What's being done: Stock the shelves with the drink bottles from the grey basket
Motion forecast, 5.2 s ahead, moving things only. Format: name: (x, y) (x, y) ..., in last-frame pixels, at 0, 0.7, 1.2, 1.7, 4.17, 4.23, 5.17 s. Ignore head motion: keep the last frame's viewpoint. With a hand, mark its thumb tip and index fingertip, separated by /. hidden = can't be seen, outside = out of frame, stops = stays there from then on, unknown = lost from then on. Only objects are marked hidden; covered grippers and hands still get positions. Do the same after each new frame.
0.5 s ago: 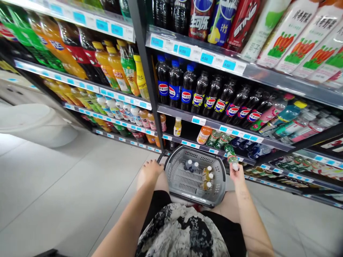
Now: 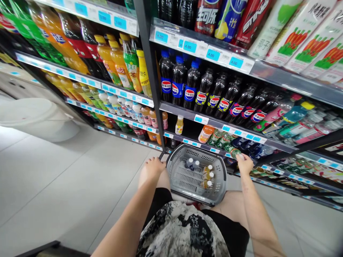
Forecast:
green-label drink bottle: (235, 153) (231, 141) (233, 143) stops
yellow drink bottle with white cap: (207, 184) (207, 184) (207, 184) (207, 184) hidden (205, 184) (205, 165)
right hand: (236, 155)/(240, 153) (236, 138)/(240, 141) (236, 135)/(239, 131) (236, 137)/(238, 132) unknown

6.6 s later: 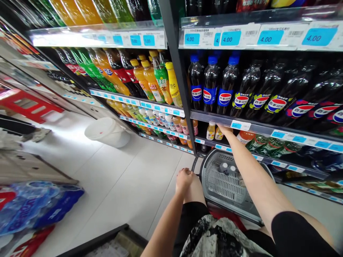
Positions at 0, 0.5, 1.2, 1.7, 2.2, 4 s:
yellow drink bottle with white cap: (248, 182) (248, 182) (248, 182) (248, 182) (248, 182) (240, 184)

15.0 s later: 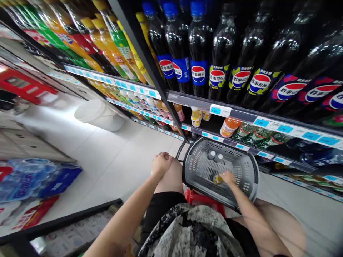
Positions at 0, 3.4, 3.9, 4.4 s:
yellow drink bottle with white cap: (220, 178) (203, 120) stops

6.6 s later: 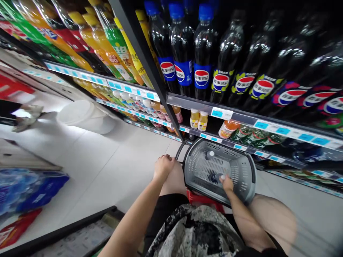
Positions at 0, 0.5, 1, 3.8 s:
clear bottle with dark blue label: (216, 177) (254, 174) (325, 168) (308, 152)

